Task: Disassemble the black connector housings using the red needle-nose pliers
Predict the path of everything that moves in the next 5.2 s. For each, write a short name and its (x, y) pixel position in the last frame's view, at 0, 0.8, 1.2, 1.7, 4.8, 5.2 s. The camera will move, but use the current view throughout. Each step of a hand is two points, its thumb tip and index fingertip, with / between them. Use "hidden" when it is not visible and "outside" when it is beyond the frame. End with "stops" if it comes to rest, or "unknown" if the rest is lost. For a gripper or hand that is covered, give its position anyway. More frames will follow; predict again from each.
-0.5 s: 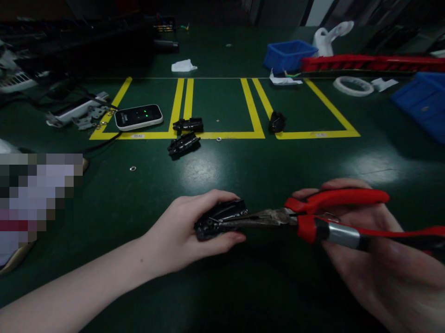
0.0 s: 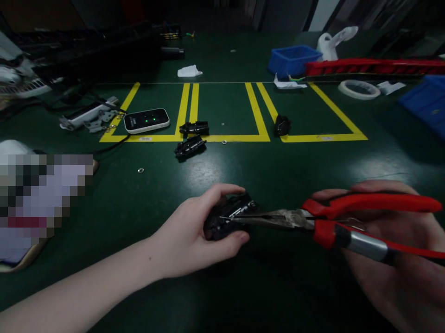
black connector housing: (229, 216) (235, 208) (226, 221) (225, 234) (221, 228) (220, 236)
red needle-nose pliers: (328, 223) (328, 233) (328, 239) (325, 244) hidden (314, 237)
left hand: (250, 239)/(247, 196) (247, 236)/(241, 194) (248, 259)/(246, 182) (256, 282)/(244, 214) (254, 263)/(239, 208) (255, 271)/(240, 220)

